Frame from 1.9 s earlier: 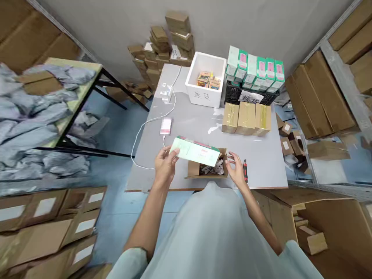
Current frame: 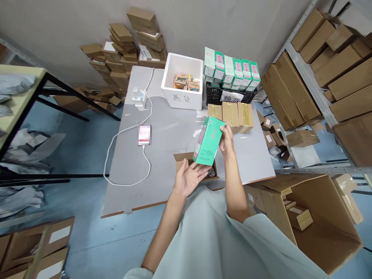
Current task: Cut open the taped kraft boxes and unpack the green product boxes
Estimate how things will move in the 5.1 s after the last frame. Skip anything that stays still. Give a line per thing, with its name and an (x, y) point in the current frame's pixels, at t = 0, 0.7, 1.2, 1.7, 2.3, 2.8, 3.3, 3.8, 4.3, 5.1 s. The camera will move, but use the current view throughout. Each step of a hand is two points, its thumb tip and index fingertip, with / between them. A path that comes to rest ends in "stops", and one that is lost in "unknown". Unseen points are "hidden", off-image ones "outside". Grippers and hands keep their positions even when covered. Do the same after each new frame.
green product box: (209, 141) (203, 144) (203, 141) (204, 143) (205, 146) (202, 147) (198, 153) (191, 158) (191, 157) (216, 153)
left hand: (190, 157)/(202, 159) (200, 164)/(191, 157) (205, 164)/(191, 155) (201, 163)/(195, 156) (200, 165)/(198, 159) (204, 165)/(193, 158) (193, 174)/(191, 166) (187, 179)/(181, 169) (189, 179)/(183, 169) (213, 173)/(202, 165)
right hand: (219, 125)/(220, 124) (208, 127)/(209, 121) (203, 126)/(208, 118) (208, 126)/(207, 118) (208, 128)/(210, 121) (197, 131)/(207, 119) (198, 136)/(202, 128) (193, 142)/(202, 133) (192, 145)/(203, 131) (224, 138)/(220, 129)

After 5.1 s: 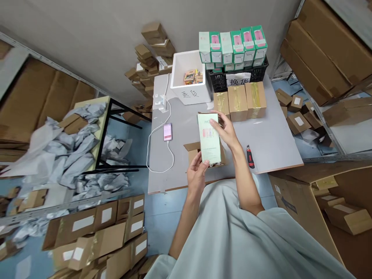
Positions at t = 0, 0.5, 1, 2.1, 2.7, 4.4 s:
green product box: (209, 139) (214, 136) (212, 127) (209, 129) (194, 135) (175, 70)
left hand: (208, 159)/(201, 152) (214, 156)/(211, 151) unknown
right hand: (209, 120)/(210, 112) (220, 116)/(219, 111) (216, 112)/(222, 100) (218, 108)/(219, 102) (193, 117)/(196, 105) (228, 140)/(231, 145)

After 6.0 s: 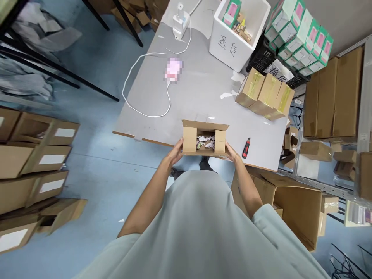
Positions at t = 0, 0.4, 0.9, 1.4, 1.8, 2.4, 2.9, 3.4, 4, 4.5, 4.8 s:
open kraft box with paper filling: (204, 140) (204, 139) (166, 156) (55, 185) outside outside outside outside outside stops
left hand: (183, 136)/(192, 137) (181, 133)/(193, 135) (125, 161)/(150, 156) outside/(6, 191) outside outside outside outside outside outside outside
right hand: (223, 140)/(217, 140) (222, 140)/(217, 139) (188, 150)/(187, 149) (87, 167)/(98, 164) outside outside outside outside unknown

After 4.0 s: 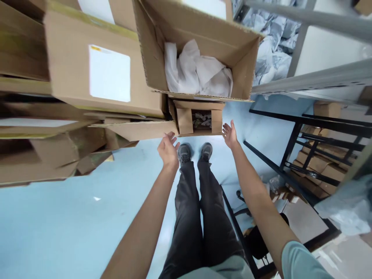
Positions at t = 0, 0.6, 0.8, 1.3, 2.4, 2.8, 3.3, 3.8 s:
left hand: (162, 131)/(173, 133) (173, 230)/(169, 211) outside outside outside outside outside outside

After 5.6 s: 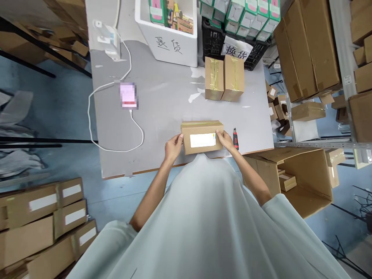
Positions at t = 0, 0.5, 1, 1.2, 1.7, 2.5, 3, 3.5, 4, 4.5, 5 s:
taped kraft box: (202, 137) (199, 129) (199, 127) (200, 130) (201, 136) (200, 133) (200, 132) (199, 132) (189, 136) (188, 137) (195, 133)
right hand: (216, 130)/(216, 132) (214, 136)/(214, 131) (214, 138)/(214, 132) (218, 129)/(217, 127) (218, 135)/(217, 136) (214, 146)/(214, 140) (214, 139)/(213, 136) (214, 143)/(215, 140) (208, 131)/(210, 138) (199, 135)/(200, 135) (211, 131)/(212, 130)

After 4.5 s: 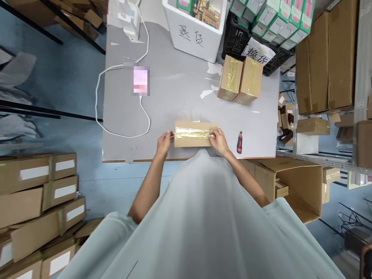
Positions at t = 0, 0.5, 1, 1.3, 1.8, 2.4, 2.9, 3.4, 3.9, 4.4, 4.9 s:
taped kraft box: (195, 134) (204, 132) (202, 134) (197, 133) (211, 135) (207, 134) (192, 134) (208, 137) (211, 136) (199, 134) (214, 138)
left hand: (170, 129)/(174, 133) (182, 129)/(186, 133) (188, 135)/(184, 132) (183, 134)/(179, 132) (191, 132)/(190, 136) (188, 135)/(186, 134) (171, 135)/(169, 135) (191, 132)/(190, 135) (201, 134)/(198, 136) (182, 128)/(183, 133) (195, 130)/(194, 134)
right hand: (207, 134)/(208, 134) (220, 133)/(221, 132) (214, 135)/(215, 131) (209, 133)/(210, 132) (233, 135)/(233, 134) (226, 133)/(225, 126) (210, 134)/(210, 131) (232, 131)/(230, 133) (223, 132)/(221, 126) (211, 132)/(207, 129) (235, 136)/(235, 130)

